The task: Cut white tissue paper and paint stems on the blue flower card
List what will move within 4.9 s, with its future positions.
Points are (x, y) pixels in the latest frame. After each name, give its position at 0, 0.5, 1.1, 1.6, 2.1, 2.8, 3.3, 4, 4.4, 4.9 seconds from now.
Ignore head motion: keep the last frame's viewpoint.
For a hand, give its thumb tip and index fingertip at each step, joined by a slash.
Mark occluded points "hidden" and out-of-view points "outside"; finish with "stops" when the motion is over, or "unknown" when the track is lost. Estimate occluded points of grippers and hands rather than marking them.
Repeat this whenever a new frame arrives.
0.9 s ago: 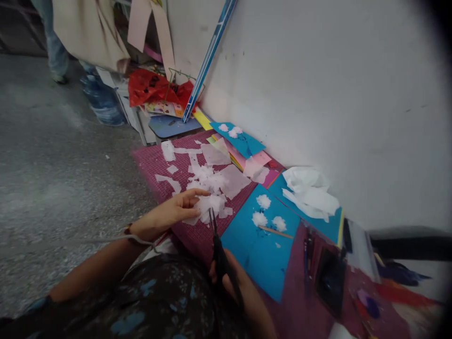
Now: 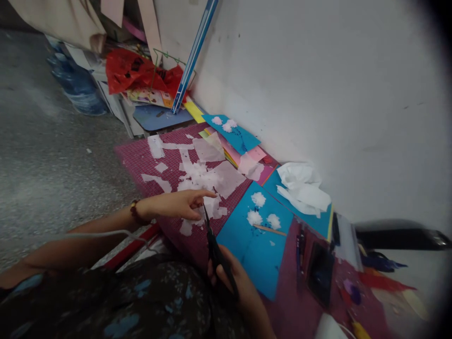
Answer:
black-handled scissors: (213, 243) (216, 235) (213, 237) (211, 239) (214, 233) stops
wide white tissue strip: (203, 205) (200, 208) (201, 205) (201, 209) (201, 205) (203, 203) (201, 202) (197, 197) (200, 201) hidden
left hand: (213, 217)/(234, 197) (212, 210)/(205, 217) (217, 206)/(209, 212) (218, 215)/(214, 220) (212, 211)/(209, 212) (217, 209)/(210, 211) (211, 203)/(207, 205) (210, 197)/(206, 199) (214, 203)/(210, 205) (214, 196)/(224, 188)
right hand: (232, 264)/(220, 249) (229, 246)/(223, 243) (237, 266)/(220, 257) (237, 260)/(220, 258) (235, 251)/(222, 253) (228, 251)/(218, 255) (231, 244)/(221, 248) (231, 251)/(219, 248) (226, 248)/(217, 243) unknown

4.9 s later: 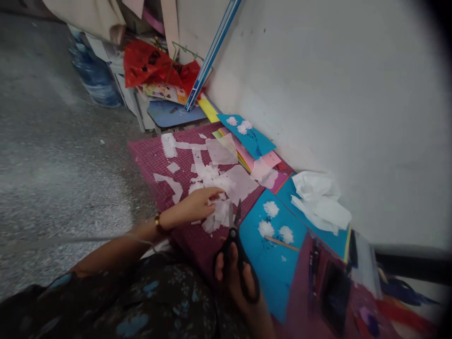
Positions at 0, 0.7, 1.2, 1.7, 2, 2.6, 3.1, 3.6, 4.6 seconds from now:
black-handled scissors: (223, 243) (228, 245) (215, 259) (216, 262) (218, 260) (228, 251) (227, 253) (230, 250) (224, 251)
curved white tissue strip: (171, 183) (188, 187) (203, 217) (206, 220) (209, 220) (213, 205) (219, 211) (217, 210) (216, 208)
left hand: (226, 202)/(237, 195) (208, 189)/(197, 198) (224, 225)/(212, 229) (222, 228)/(212, 231) (227, 227)/(215, 229) (227, 206)/(216, 206) (237, 216)/(226, 217) (227, 213)/(220, 211) (227, 212)/(221, 211)

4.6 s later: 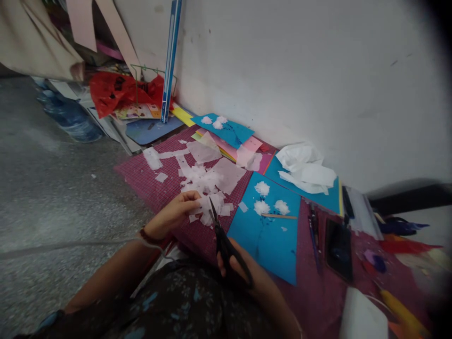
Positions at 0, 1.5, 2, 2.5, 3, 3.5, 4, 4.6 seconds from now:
black-handled scissors: (222, 238) (219, 234) (235, 233) (250, 239) (267, 245) (267, 245) (271, 247) (272, 245)
curved white tissue strip: (205, 202) (204, 199) (201, 189) hidden hidden hidden hidden hidden
small white tissue square: (243, 207) (243, 207) (243, 207) (243, 207) (243, 207) (243, 207) (250, 201) (244, 197)
left hand: (217, 203)/(213, 205) (220, 201)/(215, 204) (218, 189)/(213, 191) (251, 199)/(253, 200) (244, 194)/(244, 195) (245, 208)/(249, 210) (255, 203)/(259, 200) (251, 199)/(249, 199)
right hand: (246, 256)/(230, 246) (234, 246)/(228, 242) (263, 246)/(238, 248) unknown

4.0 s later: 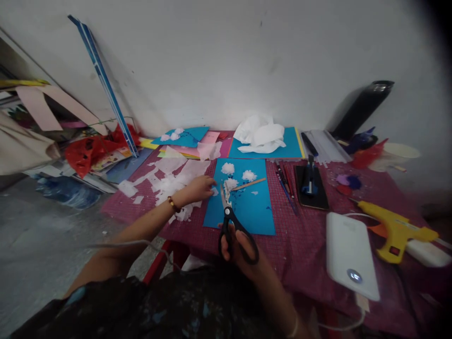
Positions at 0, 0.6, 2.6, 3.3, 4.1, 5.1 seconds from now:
black-handled scissors: (230, 216) (231, 214) (233, 178) (231, 201) (201, 214) (199, 220)
long white tissue strip: (146, 176) (146, 176) (153, 179) (137, 174) (170, 189) (173, 197)
left hand: (223, 190)/(228, 186) (218, 189)/(217, 189) (167, 176)/(167, 174) (148, 154)/(155, 156) (180, 182)/(178, 187) (187, 198)/(184, 202)
right hand: (251, 229)/(237, 234) (252, 225)/(238, 234) (232, 177)/(238, 165) (231, 201)/(235, 190) (210, 220)/(214, 208) (202, 224)/(208, 213)

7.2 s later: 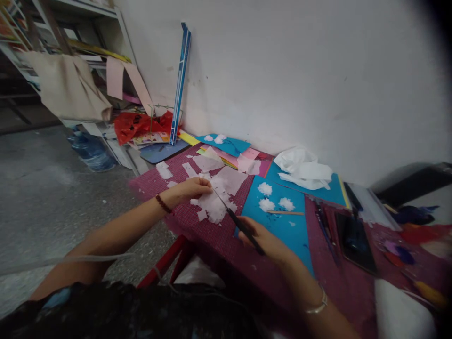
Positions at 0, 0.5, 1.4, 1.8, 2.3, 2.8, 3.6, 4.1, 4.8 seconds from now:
short white tissue strip: (189, 169) (189, 169) (189, 169) (189, 169) (193, 172) (192, 166) (210, 180) (214, 185) (218, 190)
left hand: (227, 191)/(224, 191) (233, 193)/(229, 194) (235, 198)/(229, 198) (237, 198)/(230, 201) (214, 166)/(214, 167) (209, 166)/(207, 166) (220, 188)/(218, 185) (222, 192)/(221, 189) (225, 197)/(223, 193)
right hand: (248, 233)/(246, 223) (250, 226)/(249, 221) (248, 230)/(246, 220) (249, 228)/(248, 222) (259, 224)/(254, 228) (258, 225)/(252, 226) (251, 235)/(247, 221) stops

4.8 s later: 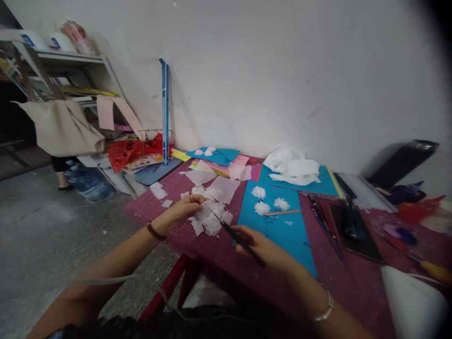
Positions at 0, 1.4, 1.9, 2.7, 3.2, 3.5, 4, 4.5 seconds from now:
short white tissue strip: (209, 204) (207, 201) (214, 204) (202, 198) (215, 203) (209, 207) (209, 199) (214, 202)
left hand: (216, 210)/(215, 207) (222, 203)/(218, 205) (229, 211)/(224, 212) (217, 201)/(212, 198) (230, 209)/(226, 208) (224, 214)/(218, 212) (226, 203)/(223, 196) (232, 209)/(230, 200)
right hand: (246, 248)/(240, 233) (247, 244)/(242, 232) (247, 237)/(244, 229) (247, 243)/(244, 236) (246, 237)/(244, 232) (246, 236)/(245, 230) (247, 239)/(244, 234) (246, 235)/(246, 233)

